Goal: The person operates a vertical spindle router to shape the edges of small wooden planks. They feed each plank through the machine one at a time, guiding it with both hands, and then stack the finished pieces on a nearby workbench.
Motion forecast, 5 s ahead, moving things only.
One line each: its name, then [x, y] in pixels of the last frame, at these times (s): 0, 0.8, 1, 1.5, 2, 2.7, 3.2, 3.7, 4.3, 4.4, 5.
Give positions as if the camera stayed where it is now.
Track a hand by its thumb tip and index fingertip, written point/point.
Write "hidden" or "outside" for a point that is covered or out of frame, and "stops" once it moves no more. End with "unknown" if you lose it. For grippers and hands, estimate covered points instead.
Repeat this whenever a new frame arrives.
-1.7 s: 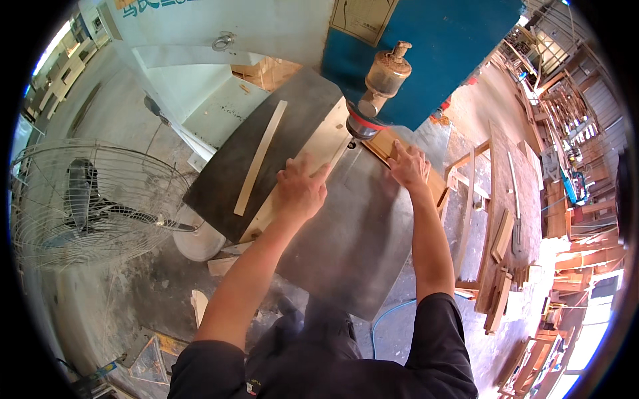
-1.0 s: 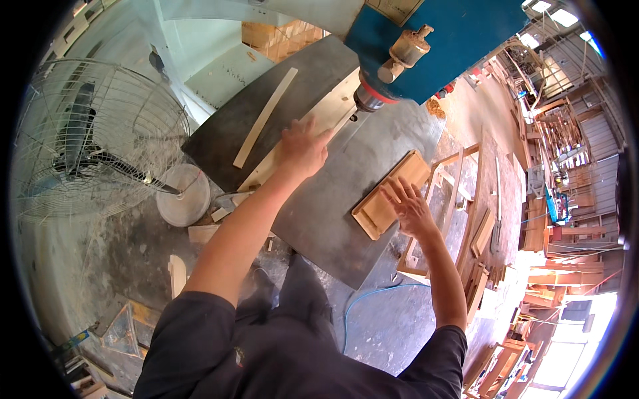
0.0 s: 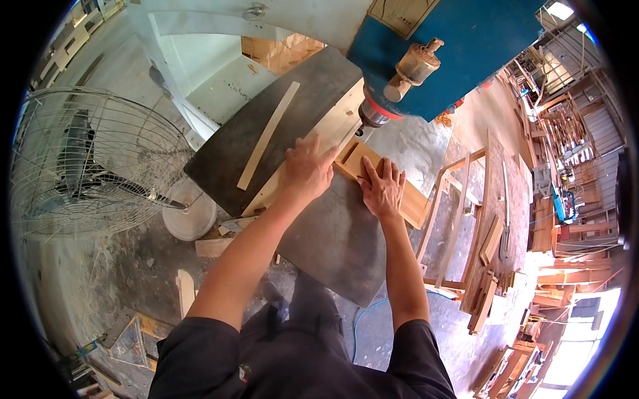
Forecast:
small wooden plank: [383, 183] [393, 180] [386, 175] [388, 174] [388, 172] [390, 169] [391, 167] [392, 165] stops
right hand: [362, 181]/[366, 159] [367, 174]/[374, 155] [356, 171]/[363, 150] [363, 169]/[368, 148] [363, 166]/[369, 146] [365, 163]/[371, 144] [367, 161]/[372, 141] [368, 159]/[373, 139] stops

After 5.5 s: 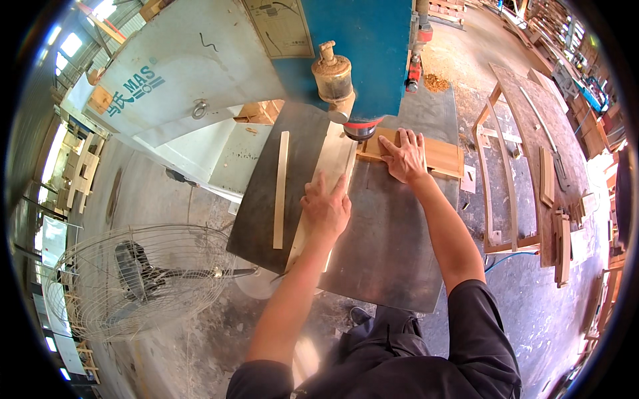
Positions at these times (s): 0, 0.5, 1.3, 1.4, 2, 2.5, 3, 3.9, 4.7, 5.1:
small wooden plank: [410, 153] [410, 151] [411, 150] [411, 149] [411, 149] [411, 148] [414, 141] [502, 269] [549, 172] [549, 172]
small wooden plank: [564, 250] [564, 250] [564, 250] [564, 250] [564, 250] [564, 250] [564, 250] [564, 250] [561, 245] [555, 242]
left hand: [342, 199]/[342, 175] [343, 199]/[342, 175] [342, 199]/[342, 176] [342, 199]/[342, 176] [343, 198]/[343, 176] [343, 199]/[343, 175] [343, 199]/[341, 177] [323, 193]/[324, 173] [292, 206]/[290, 189] [290, 208]/[289, 194]
right hand: [385, 158]/[381, 137] [385, 157]/[381, 136] [386, 155]/[381, 134] [386, 155]/[381, 134] [387, 154]/[382, 134] [387, 154]/[382, 133] [389, 146]/[382, 126] [507, 251]/[511, 248] [558, 206]/[562, 199] [552, 250]/[560, 237]

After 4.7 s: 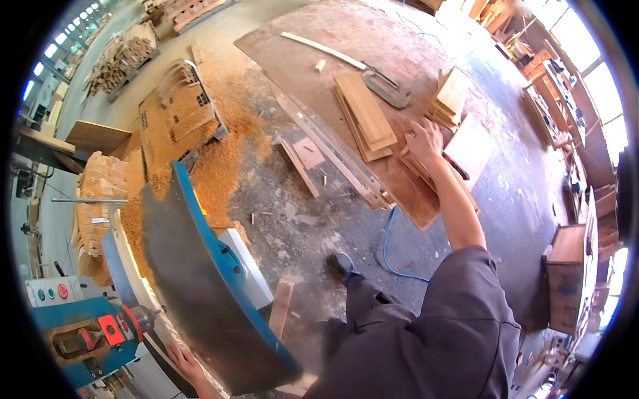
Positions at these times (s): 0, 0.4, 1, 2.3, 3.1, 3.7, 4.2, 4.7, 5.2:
small wooden plank: [442, 172] [434, 167] [236, 323] [201, 319] [195, 311] [194, 309] [193, 307] [192, 303] [191, 301]
left hand: [182, 352]/[172, 342] [183, 352]/[175, 345] [188, 332]/[175, 322] [194, 340]/[176, 330] stops
right hand: [407, 136]/[409, 120] [434, 183]/[436, 161] [253, 318]/[233, 311] [206, 309]/[186, 302] [202, 302]/[181, 295] [200, 299]/[179, 293] [198, 297]/[178, 290] [197, 293]/[177, 286] [195, 290]/[176, 284]

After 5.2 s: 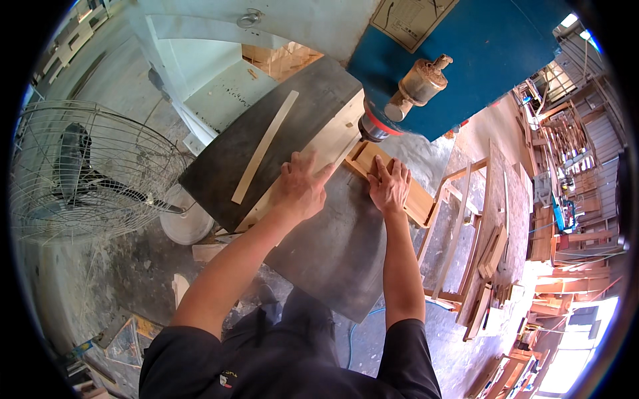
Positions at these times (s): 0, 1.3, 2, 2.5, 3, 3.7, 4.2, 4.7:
right hand: [371, 177]/[378, 156] [375, 172]/[381, 152] [376, 170]/[382, 149] [377, 168]/[383, 148] stops

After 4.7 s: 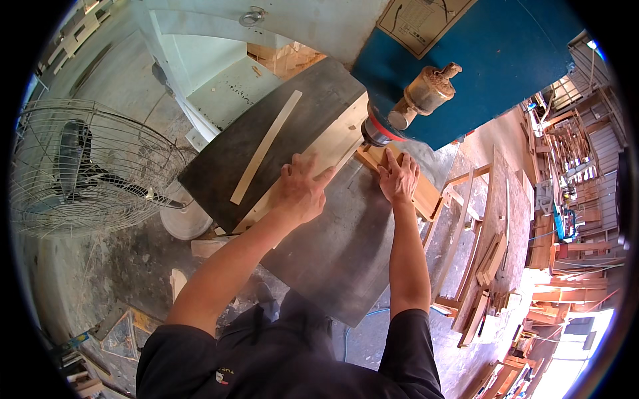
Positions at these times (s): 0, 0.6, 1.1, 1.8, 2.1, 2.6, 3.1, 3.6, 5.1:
small wooden plank: [399, 179] [400, 179] [401, 178] [401, 178] [400, 177] [403, 176] [397, 247] [386, 264] [375, 268]
right hand: [380, 168]/[388, 149] [380, 168]/[388, 149] [381, 168]/[388, 148] [382, 168]/[389, 148] [381, 167]/[389, 147] [384, 164]/[392, 145] [383, 235]/[406, 212] [378, 221]/[388, 213] [387, 278]/[372, 252]

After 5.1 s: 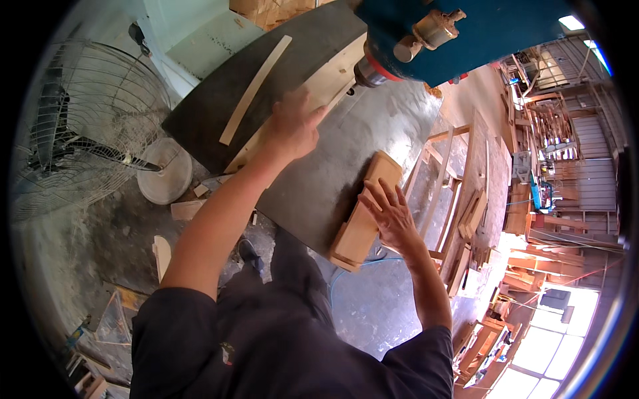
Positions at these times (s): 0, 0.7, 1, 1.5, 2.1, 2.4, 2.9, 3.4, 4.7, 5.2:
small wooden plank: [365, 211] [364, 154] [365, 156] [370, 146] [374, 138] [375, 138] [375, 137] hidden [378, 131] [380, 130]
left hand: [311, 127]/[325, 104] [311, 126]/[321, 109] [310, 127]/[321, 109] [308, 130]/[321, 110] [309, 132]/[321, 110] [306, 132]/[322, 110] [308, 132]/[321, 110] [308, 132]/[322, 110] [299, 130]/[314, 109] [304, 131]/[320, 110]
right hand: [377, 222]/[363, 195] [353, 163]/[360, 142] [350, 165]/[359, 140] [346, 140]/[360, 119] [353, 131]/[365, 112] stops

